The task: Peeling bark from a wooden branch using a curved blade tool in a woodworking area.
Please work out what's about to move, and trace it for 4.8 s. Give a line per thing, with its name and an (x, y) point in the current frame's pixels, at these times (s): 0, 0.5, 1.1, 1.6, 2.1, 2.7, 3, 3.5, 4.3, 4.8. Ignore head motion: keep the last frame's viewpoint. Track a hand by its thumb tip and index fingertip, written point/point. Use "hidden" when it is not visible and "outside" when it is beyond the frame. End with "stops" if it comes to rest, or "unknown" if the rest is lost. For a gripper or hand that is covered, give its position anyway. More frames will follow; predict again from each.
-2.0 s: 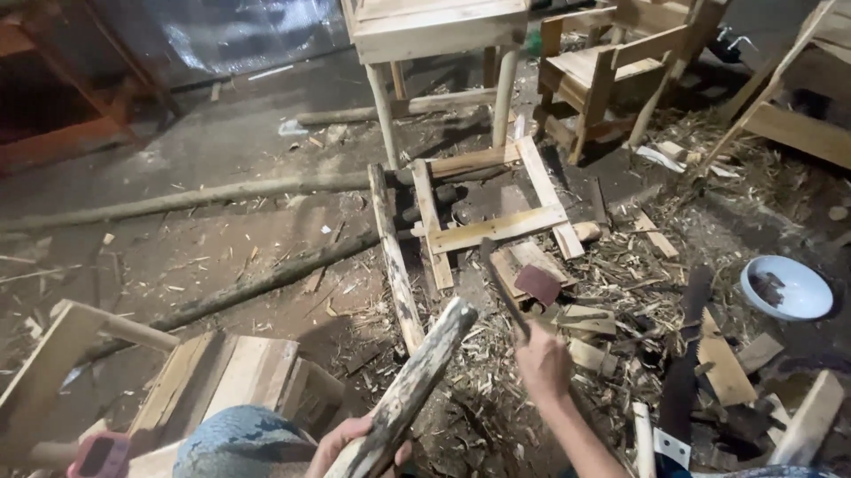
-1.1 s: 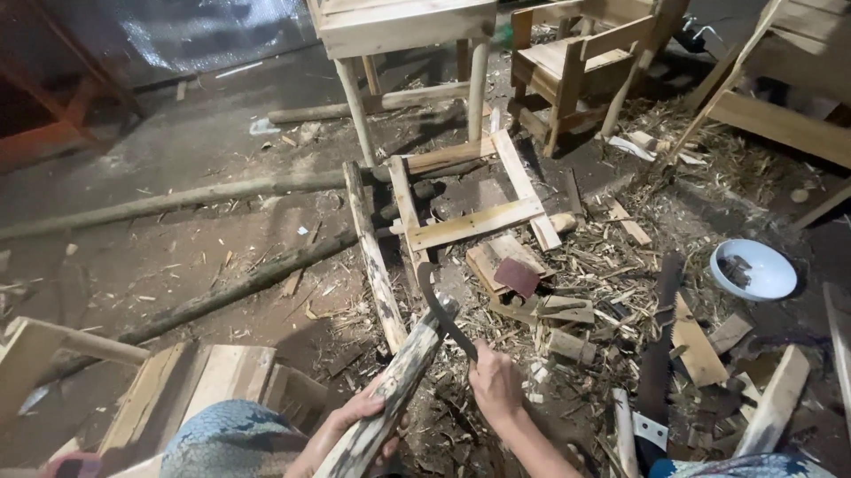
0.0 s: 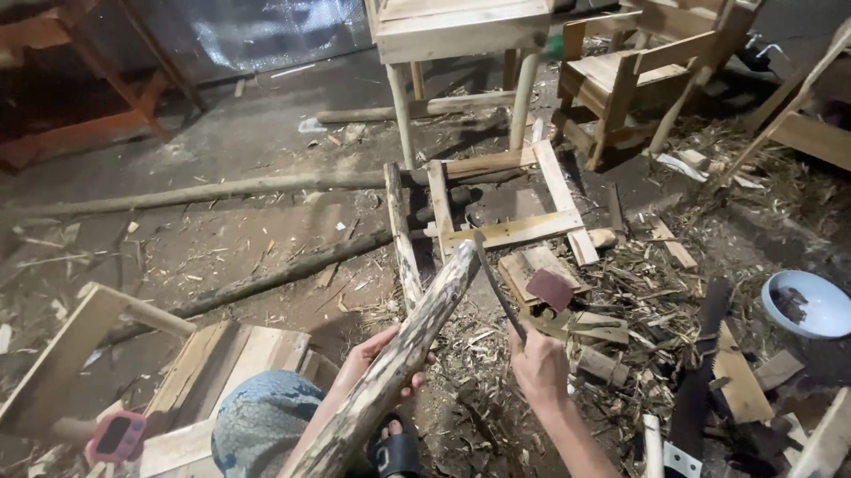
partly peeled thick wooden branch: (399, 361) (409, 328) (399, 306) (414, 293) (427, 299) (430, 308) (435, 312) (439, 325) (422, 334) (417, 329)
curved sickle blade with long handle: (508, 311) (534, 242) (519, 209) (437, 291) (455, 272) (462, 283) (458, 299) (500, 272) (508, 286) (493, 280)
left hand: (395, 328)/(430, 334) (428, 282)/(450, 297) (416, 254)/(441, 268) (415, 269)/(434, 280) (422, 276)/(444, 292) (413, 299)/(435, 323) (417, 305)/(437, 333) (419, 316)/(449, 333) (425, 313)/(445, 319) (430, 292)/(458, 300)
right hand: (511, 330)/(514, 326) (527, 239)/(535, 248) (525, 226)/(515, 259) (461, 304)/(446, 308) (470, 298)/(460, 304) (486, 303)/(474, 307) (476, 323)/(468, 321) (502, 306)/(491, 300) (523, 300)/(504, 299) (509, 302)/(496, 304)

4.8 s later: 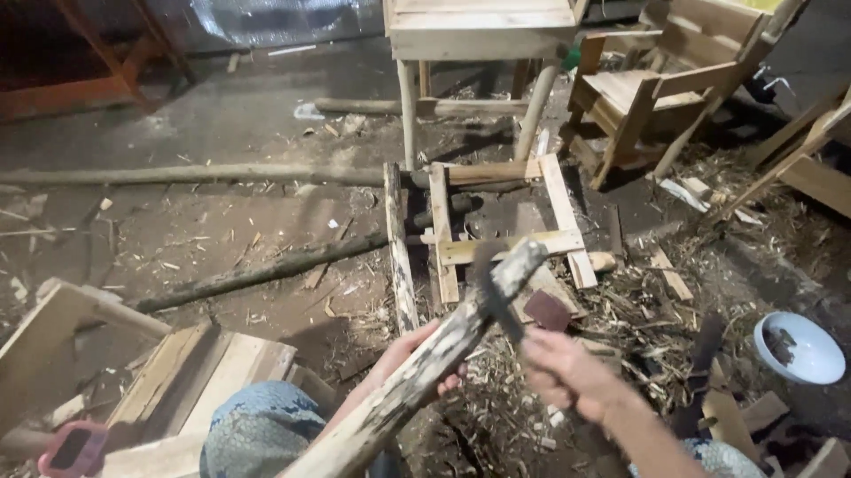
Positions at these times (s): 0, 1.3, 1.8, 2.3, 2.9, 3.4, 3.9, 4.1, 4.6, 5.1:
partly peeled thick wooden branch: (425, 368) (436, 367) (443, 362) (447, 359) (440, 370) (408, 364) (418, 364) (420, 363) (429, 360) (431, 359)
curved sickle blade with long handle: (507, 319) (459, 369) (489, 334) (460, 378) (480, 348) (531, 310) (477, 343) (419, 411) (420, 412) (423, 427)
left hand: (441, 327)/(471, 339) (450, 323)/(467, 342) (441, 340)/(463, 350) (439, 381)/(459, 369) (431, 349)/(459, 368) (419, 314)/(448, 327) (444, 327)/(460, 320) (448, 300)/(473, 321) (453, 301)/(476, 321) (455, 323)/(474, 308)
right hand: (524, 344)/(509, 344) (479, 397)/(479, 404) (505, 364)/(501, 371) (484, 401)/(487, 406) (505, 372)/(507, 375) (542, 333)/(530, 337) (497, 367)/(477, 365) (452, 439)/(446, 446) (448, 443)/(450, 454) (456, 439)/(441, 443)

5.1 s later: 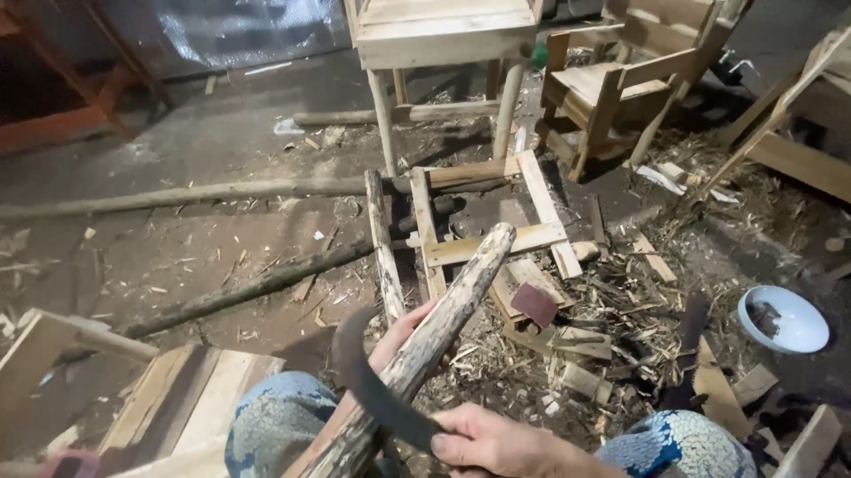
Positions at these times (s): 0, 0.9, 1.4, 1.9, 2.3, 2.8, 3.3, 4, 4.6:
partly peeled thick wooden branch: (416, 356) (424, 356) (423, 357) (420, 367) (405, 388) (402, 390) (411, 386) (406, 378) (401, 392)
curved sickle blade with long handle: (406, 422) (409, 421) (457, 337) (467, 337) (508, 293) (487, 316) (484, 334) (466, 336) (444, 366)
left hand: (436, 318)/(455, 302) (436, 311)/(463, 314) (411, 340)/(439, 344) (384, 371)/(411, 384) (352, 417)/(372, 404) (360, 402)/(407, 395) (370, 401)/(410, 394) (374, 389)/(413, 388) (374, 399)/(408, 379)
right hand: (439, 431)/(426, 436) (444, 432)/(434, 441) (469, 371)/(471, 381) (488, 360)/(492, 368) (524, 322)/(512, 330) (501, 344)/(493, 344) (503, 354)/(499, 357) (483, 364)/(491, 375) (460, 402)/(466, 412)

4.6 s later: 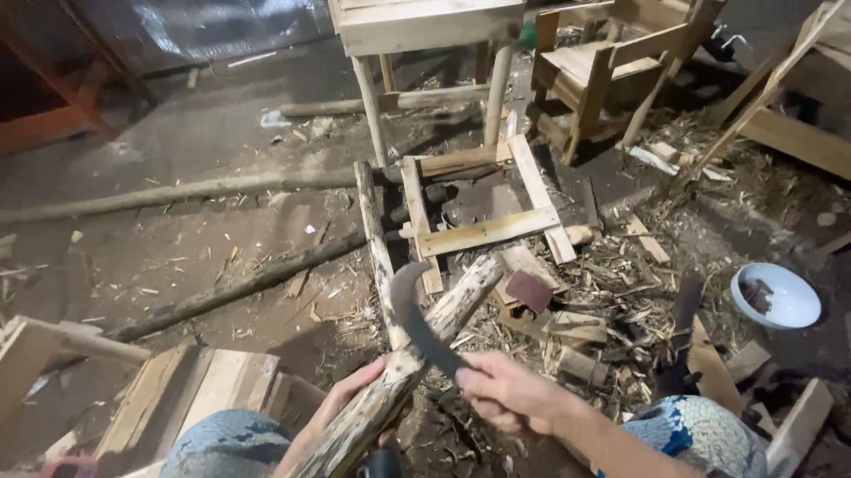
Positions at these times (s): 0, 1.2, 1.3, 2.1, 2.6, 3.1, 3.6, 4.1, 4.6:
partly peeled thick wooden branch: (396, 378) (404, 365) (406, 363) (416, 356) (413, 356) (416, 364) (419, 362) (421, 364) (410, 370)
curved sickle blade with long handle: (439, 352) (407, 379) (424, 361) (449, 333) (430, 366) (448, 338) (435, 361) (452, 345) (465, 326)
left hand: (369, 386)/(403, 366) (403, 343)/(424, 316) (410, 353)/(426, 311) (422, 322)/(443, 338) (420, 308)/(446, 319) (416, 337)/(436, 342) (403, 349)/(433, 362) (392, 373)/(421, 355) (389, 385)/(408, 347)
right hand: (456, 386)/(462, 396) (437, 405)/(440, 413) (438, 399)/(431, 405) (466, 366)/(461, 371) (449, 401)/(453, 406) (460, 372)/(456, 378) (461, 388)/(465, 392) (477, 371)/(478, 374) (482, 352)/(484, 359)

